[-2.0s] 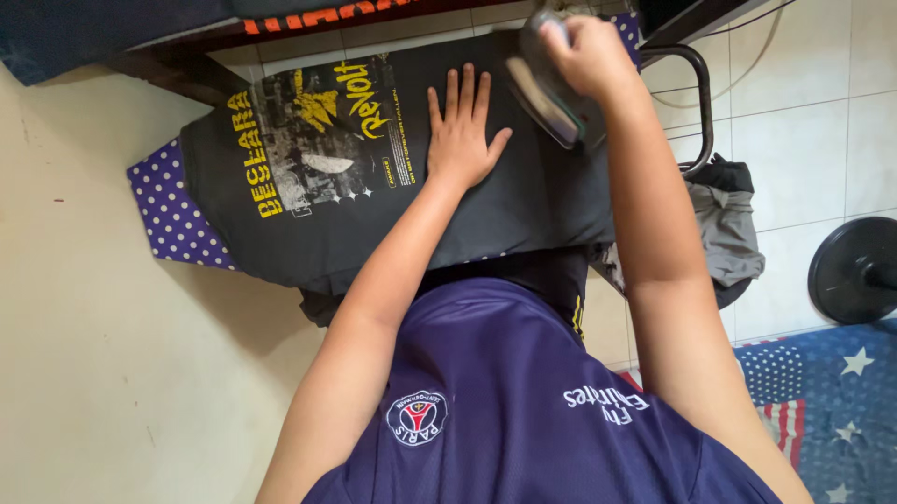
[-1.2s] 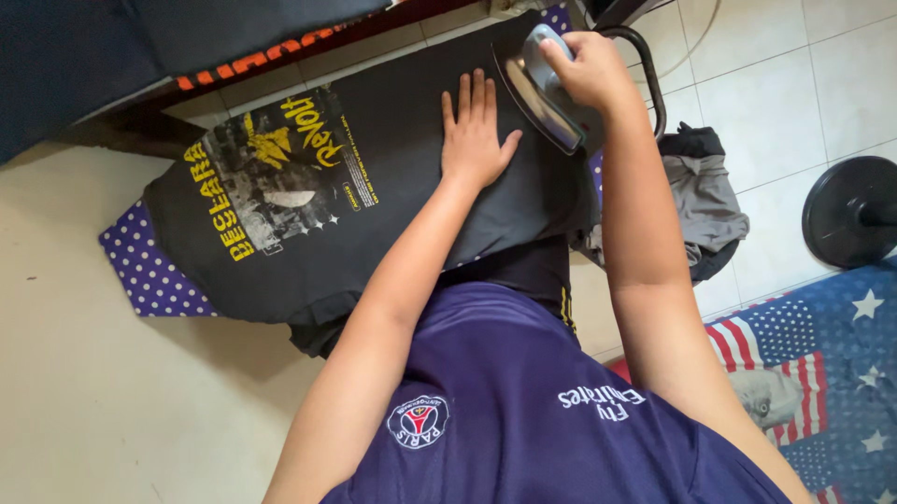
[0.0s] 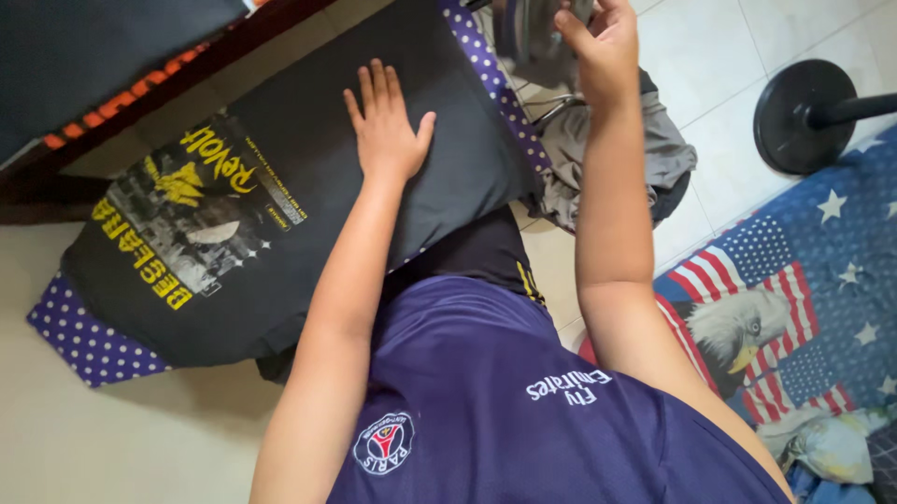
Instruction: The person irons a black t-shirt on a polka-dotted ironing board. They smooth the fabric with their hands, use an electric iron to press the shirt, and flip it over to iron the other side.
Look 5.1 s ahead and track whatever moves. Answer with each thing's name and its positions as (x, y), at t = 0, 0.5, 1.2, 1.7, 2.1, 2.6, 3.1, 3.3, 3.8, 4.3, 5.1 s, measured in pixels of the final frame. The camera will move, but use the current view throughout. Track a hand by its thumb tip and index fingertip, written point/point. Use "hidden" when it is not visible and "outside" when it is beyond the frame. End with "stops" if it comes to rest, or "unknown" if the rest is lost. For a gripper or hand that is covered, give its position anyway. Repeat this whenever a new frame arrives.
black t-shirt with yellow print: (306, 199) (306, 199) (306, 199) (306, 199) (326, 170) (315, 174) (321, 179) (315, 180) (325, 190) (350, 208) (337, 184)
left hand: (431, 115)/(384, 67) (432, 117)/(387, 70) (434, 112)/(393, 62) (253, 167)/(199, 141) (239, 189)/(151, 183) (264, 232)/(161, 222) (315, 305)/(222, 290) (284, 267)/(188, 264) (288, 249)/(181, 232) (329, 309)/(234, 288) (231, 181)/(162, 163)
right hand: (559, 16)/(567, 5) (567, 31)/(566, 32) (578, 68)/(581, 50) (463, 101)/(472, 74) (406, 83)/(416, 14) (422, 122)/(431, 48) (464, 195)/(481, 127) (437, 159)/(453, 91) (416, 140)/(427, 55) (468, 213)/(489, 137) (407, 67)/outside

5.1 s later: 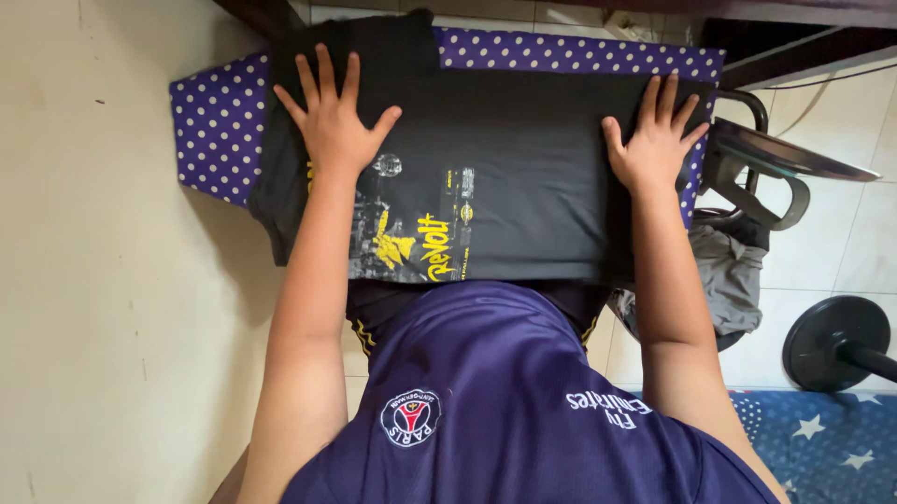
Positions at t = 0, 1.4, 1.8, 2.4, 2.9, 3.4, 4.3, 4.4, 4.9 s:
black t-shirt with yellow print: (476, 171) (484, 145) (479, 151) (464, 157) (449, 150) (452, 158) (441, 165) stops
left hand: (399, 110)/(353, 55) (514, 100)/(499, 42) (435, 75)/(411, 15) (253, 62)/(243, 66) (257, 57)/(231, 58) (371, 83)/(333, 42) (266, 162)/(243, 125) (259, 163)/(237, 126) (299, 158)/(280, 122)
right hand: (604, 121)/(659, 79) (585, 101)/(632, 53) (610, 96)/(646, 47) (419, 106)/(432, 39) (368, 100)/(379, 28) (371, 100)/(381, 30) (323, 200)/(295, 149) (315, 248)/(278, 212) (318, 211)/(300, 190)

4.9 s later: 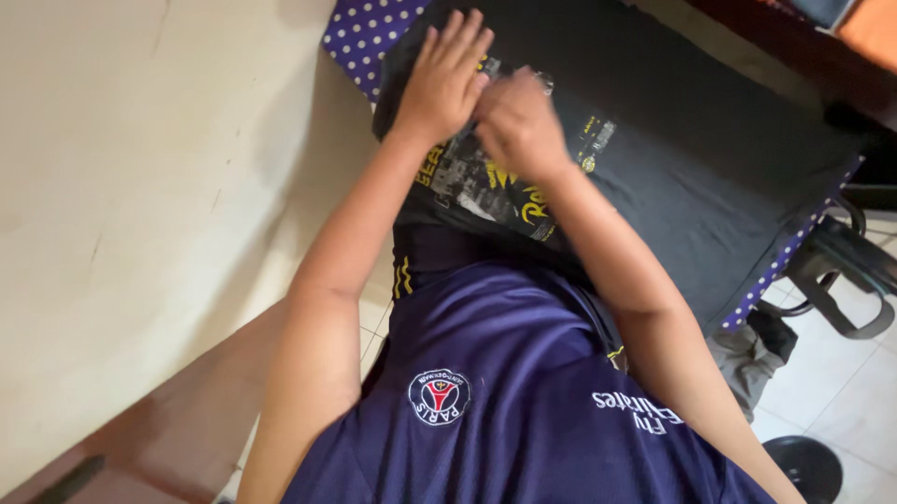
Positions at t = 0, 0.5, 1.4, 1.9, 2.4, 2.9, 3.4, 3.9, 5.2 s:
grey-blue electric iron: (848, 277) (848, 277) (848, 277) (848, 277) (848, 277) (848, 277) (847, 255) outside (438, 74)
left hand: (484, 76)/(485, 32) (494, 79)/(488, 25) (596, 166)/(608, 110) (644, 197)/(675, 129) (652, 202)/(689, 136) (664, 218)/(700, 141) (689, 293)/(744, 255) (693, 263)/(730, 211) (397, 97)/(400, 117)
right hand: (478, 136)/(476, 107) (483, 213)/(472, 166) (658, 226)/(718, 201) (686, 199)/(741, 168) (752, 138)/(822, 132) (741, 264)/(763, 255) (814, 253)/(807, 255) outside/(868, 252) (443, 44)/(471, 51)

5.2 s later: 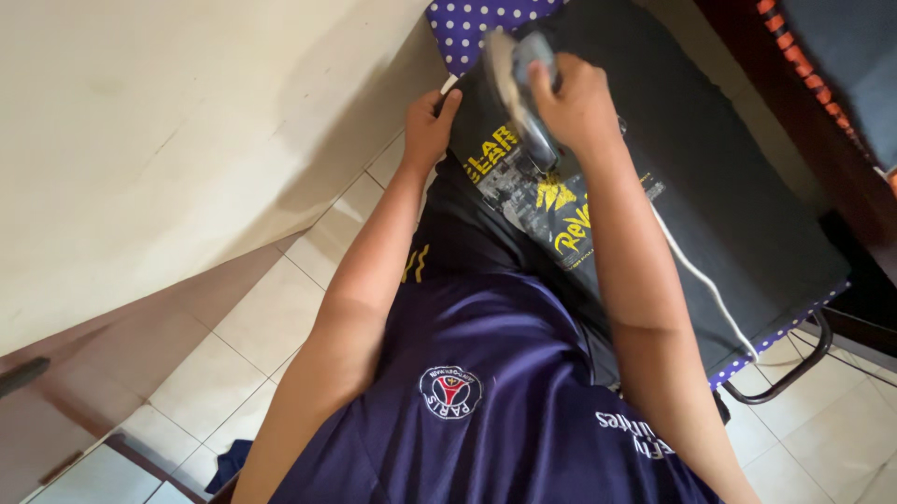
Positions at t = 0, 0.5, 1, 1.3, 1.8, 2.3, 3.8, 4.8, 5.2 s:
grey-blue electric iron: (526, 95) (538, 75) (519, 95) (524, 99) (501, 114) (486, 118) (587, 82) (603, 72) (612, 42)
left hand: (458, 94)/(452, 113) (463, 92)/(458, 109) (464, 92)/(458, 112) (466, 92)/(459, 112) (425, 77)/(449, 99) (402, 84)/(452, 96) (520, 75)/(524, 25) (558, 55)/outside (559, 54)/outside
right hand: (532, 68)/(551, 83) (538, 42)/(554, 59) (527, 61)/(543, 76) (537, 65)/(552, 83) (509, 90)/(529, 99) (489, 96)/(510, 97) (595, 44)/(607, 63) (626, 26)/(630, 50) (620, 1)/(628, 27)

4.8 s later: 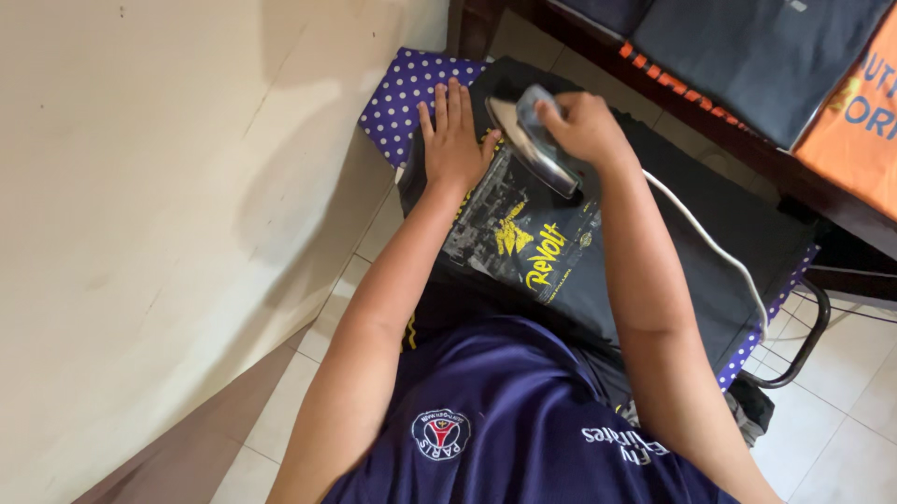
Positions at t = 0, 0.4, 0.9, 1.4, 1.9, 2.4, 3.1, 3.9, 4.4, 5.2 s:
grey-blue electric iron: (537, 140) (537, 116) (538, 113) (578, 134) (531, 159) (497, 167) (450, 217) (486, 225) (512, 247) (523, 212)
left hand: (498, 131)/(459, 86) (499, 130)/(457, 85) (499, 130)/(456, 85) (499, 130)/(455, 85) (455, 131)/(449, 97) (420, 138)/(437, 111) (420, 134)/(438, 112) (446, 140)/(462, 113) (463, 173)/(490, 155) (486, 148)/(486, 114)
right hand: (546, 99)/(557, 114) (535, 82)/(549, 98) (537, 69)/(549, 83) (594, 86)/(597, 118) (532, 144)/(544, 138) (497, 139)/(517, 143) (440, 201)/(460, 199) (471, 227)/(485, 220) (504, 271)/(516, 254) (524, 209)/(536, 203)

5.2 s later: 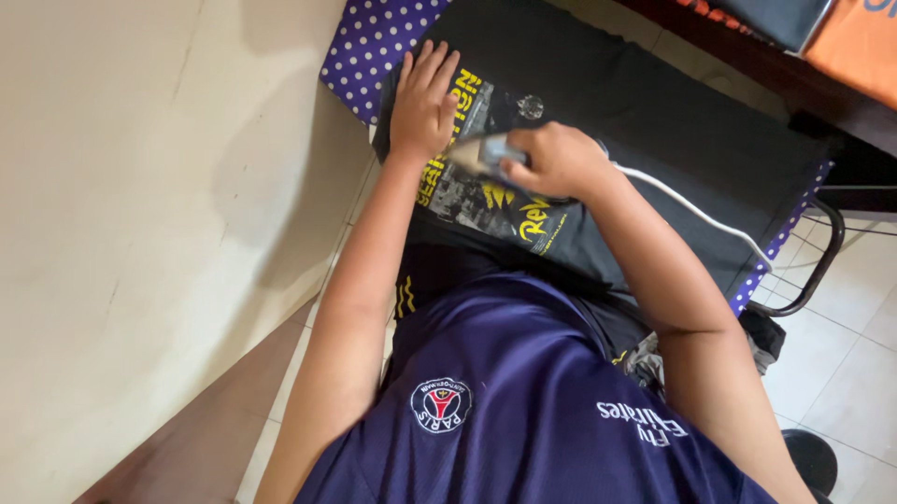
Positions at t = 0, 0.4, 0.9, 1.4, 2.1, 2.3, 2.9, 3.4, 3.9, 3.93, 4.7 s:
grey-blue electric iron: (507, 158) (511, 121) (544, 109) (557, 75) (545, 59) (583, 82) (614, 107) (597, 89) (620, 123) (607, 125) (554, 180)
left hand: (456, 91)/(454, 52) (478, 107)/(455, 39) (483, 102)/(462, 39) (521, 73)/(486, 24) (529, 76)/(500, 8) (530, 77)/(506, 13) (529, 79)/(505, 15) (524, 80)/(502, 16) (520, 73)/(502, 19) (520, 72)/(504, 21) (516, 137)/(525, 110)
right hand: (508, 154)/(520, 145) (507, 102)/(522, 99) (547, 77)/(563, 79) (554, 44)/(573, 57) (553, 9)/(567, 23) (587, 30)/(598, 45) (626, 72)/(641, 88) (618, 41)/(630, 60) (627, 110)/(635, 123) (612, 117)/(621, 125) (553, 170)/(564, 183)

